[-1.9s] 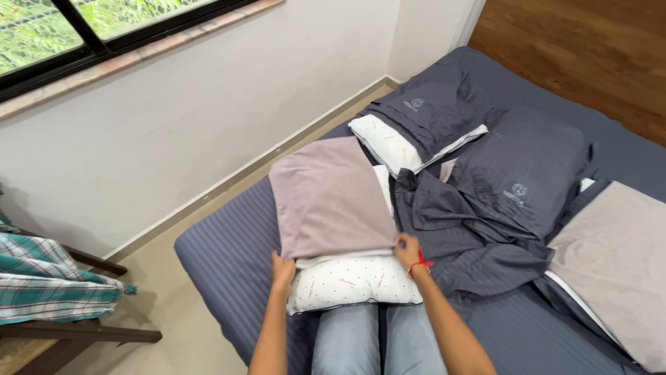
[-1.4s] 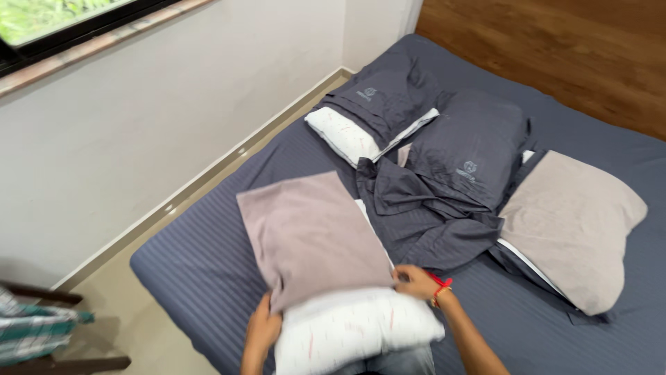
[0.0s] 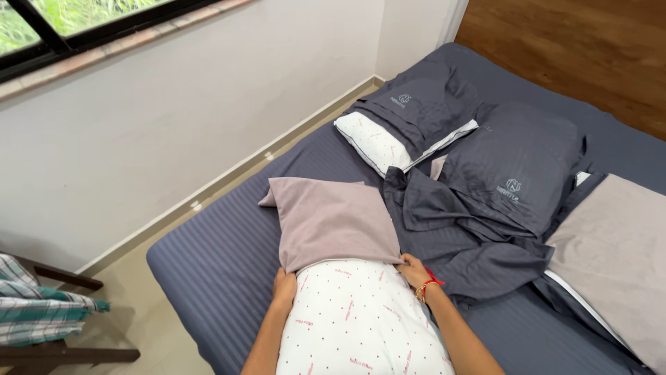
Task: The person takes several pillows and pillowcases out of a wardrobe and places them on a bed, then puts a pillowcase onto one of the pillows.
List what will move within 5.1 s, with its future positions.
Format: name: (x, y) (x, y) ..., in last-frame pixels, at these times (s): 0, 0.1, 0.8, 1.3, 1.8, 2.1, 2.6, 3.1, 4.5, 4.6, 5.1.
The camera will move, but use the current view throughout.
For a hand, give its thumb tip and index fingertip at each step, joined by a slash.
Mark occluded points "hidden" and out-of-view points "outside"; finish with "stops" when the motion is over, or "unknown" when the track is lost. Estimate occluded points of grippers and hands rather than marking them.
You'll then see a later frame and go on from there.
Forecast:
mauve pillowcase: (333, 222) (333, 220) (327, 209) (333, 213) (333, 210) (331, 210) (330, 211) (335, 210) (337, 201) stops
white dotted pillow: (357, 318) (358, 317) (359, 312) (359, 312) (359, 312) (359, 312) (359, 312) (359, 312) (362, 308) stops
left hand: (290, 268)/(287, 259) (291, 267)/(291, 258) (285, 239)/(279, 235) (309, 249)/(295, 245) (313, 259)/(309, 254) (304, 257)/(312, 254) (311, 257)/(305, 254) (318, 258)/(316, 259) (309, 229)/(307, 229) (303, 217)/(302, 213) (302, 217)/(299, 208)
right hand: (397, 262)/(397, 261) (398, 262)/(397, 262) (405, 227)/(408, 223) (401, 229)/(401, 210) (321, 252)/(318, 247) (324, 255)/(322, 249) (324, 259)/(316, 246) (329, 253)/(320, 245) (327, 251)/(329, 243) (326, 252)/(327, 244) (303, 256)/(314, 231)

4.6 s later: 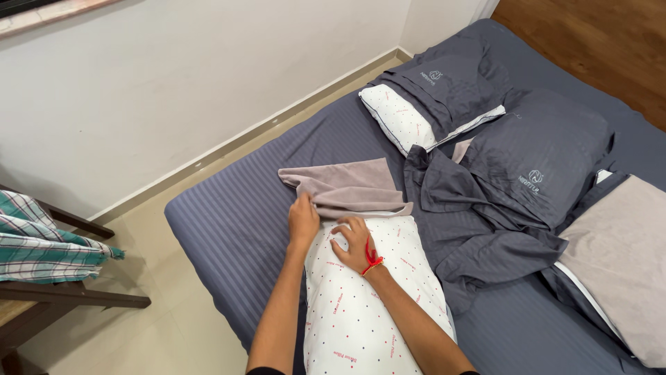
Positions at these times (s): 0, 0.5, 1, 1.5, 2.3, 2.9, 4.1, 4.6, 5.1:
mauve pillowcase: (347, 189) (350, 190) (347, 187) (339, 195) (329, 198) (336, 204) (330, 209) (330, 195) (327, 204)
left hand: (311, 202)/(311, 199) (311, 202)/(308, 193) (321, 205)/(302, 197) (331, 231)/(302, 217) (318, 246)/(314, 245) (315, 248)/(306, 244) (303, 273)/(290, 267) (356, 233)/(344, 209) (363, 252)/(353, 233)
right hand: (333, 243)/(334, 234) (307, 242)/(319, 218) (329, 246)/(348, 233) (328, 239)/(342, 226) (349, 208)/(348, 197) (378, 214)/(378, 207) (386, 233)/(395, 229) (389, 227)/(397, 231) (386, 232)/(383, 236)

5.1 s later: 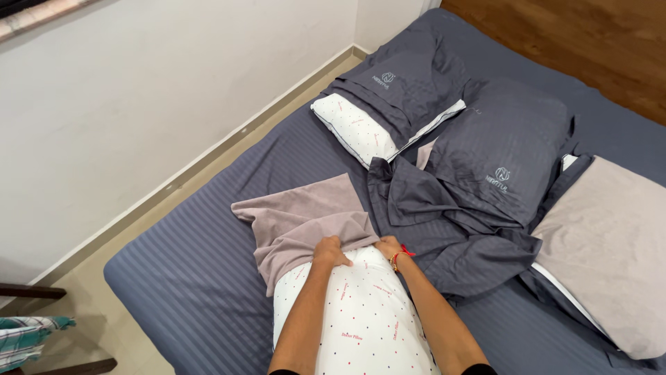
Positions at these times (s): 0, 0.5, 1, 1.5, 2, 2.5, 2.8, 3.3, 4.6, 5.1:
mauve pillowcase: (307, 222) (306, 221) (310, 218) (315, 219) (318, 219) (328, 218) (320, 217) (326, 218) (319, 229) (324, 226)
white dotted pillow: (360, 316) (356, 315) (356, 319) (362, 328) (366, 333) (358, 344) stops
left hand: (350, 266)/(337, 248) (344, 254)/(342, 243) (327, 251)/(328, 244) (385, 260)/(365, 235) (369, 250)/(372, 247) (328, 253)/(330, 250) (337, 252)/(337, 250) (342, 264)/(336, 254) (331, 269)/(330, 266) (289, 277)/(285, 268)
right hand: (370, 241)/(369, 246) (370, 229)/(372, 220) (389, 249)/(392, 237) (393, 255)/(400, 250) (393, 264)/(398, 253) (408, 268)/(411, 259) (375, 255)/(375, 248) (372, 250)/(374, 247) (361, 260)/(358, 259) (400, 265)/(402, 255)

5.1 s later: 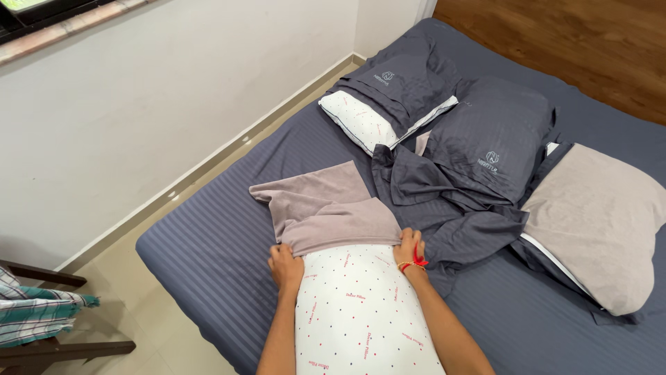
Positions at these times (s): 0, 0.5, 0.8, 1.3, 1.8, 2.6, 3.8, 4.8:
white dotted pillow: (361, 310) (360, 303) (358, 305) (354, 311) (346, 301) (347, 316) (346, 314) (353, 319)
left hand: (293, 257)/(290, 249) (300, 261)/(298, 260) (298, 266)/(291, 260) (292, 280)/(271, 270) (285, 241)/(286, 243) (290, 260)/(293, 261) (287, 270)/(281, 256) (292, 269)/(296, 263)
right hand: (399, 245)/(400, 235) (391, 251)/(395, 238) (391, 258)/(401, 240) (399, 262)/(411, 237) (385, 233)/(382, 227) (351, 251)/(351, 247) (354, 281)/(350, 257) (383, 246)/(379, 233)

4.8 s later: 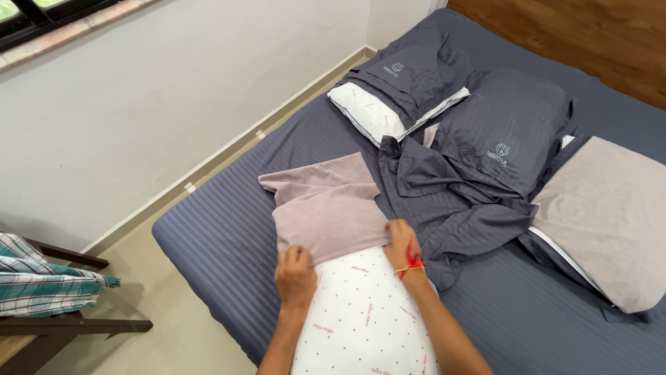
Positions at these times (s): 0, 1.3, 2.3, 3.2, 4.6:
mauve pillowcase: (326, 209) (333, 206) (336, 210) (339, 213) (334, 207)
left hand: (301, 262)/(305, 256) (308, 277)/(302, 269) (295, 277)/(289, 271) (310, 286)/(302, 274) (321, 251)/(319, 249)
right hand: (392, 243)/(388, 230) (398, 255)/(402, 243) (400, 261)/(395, 256) (395, 269)/(396, 266) (382, 253)/(380, 239)

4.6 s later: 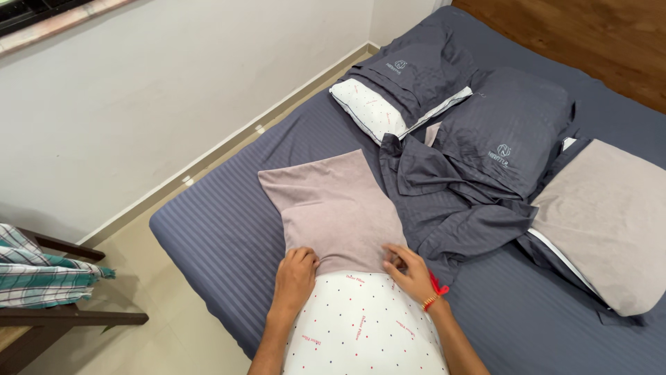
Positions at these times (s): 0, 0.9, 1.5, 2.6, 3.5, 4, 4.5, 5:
mauve pillowcase: (335, 216) (339, 219) (357, 220) (352, 225) (357, 229) (360, 233) stops
left hand: (319, 262)/(318, 259) (319, 272)/(317, 274) (325, 264)/(304, 242) (322, 272)/(319, 262) (331, 268)/(325, 266) (325, 265)/(320, 249) (317, 265)/(320, 265) (326, 256)/(326, 255)
right hand: (384, 267)/(381, 252) (379, 262)/(382, 258) (407, 254)/(416, 241) (395, 265)/(393, 249) (401, 265)/(401, 263) (410, 263)/(414, 270) (393, 264)/(395, 253) (406, 259)/(407, 261)

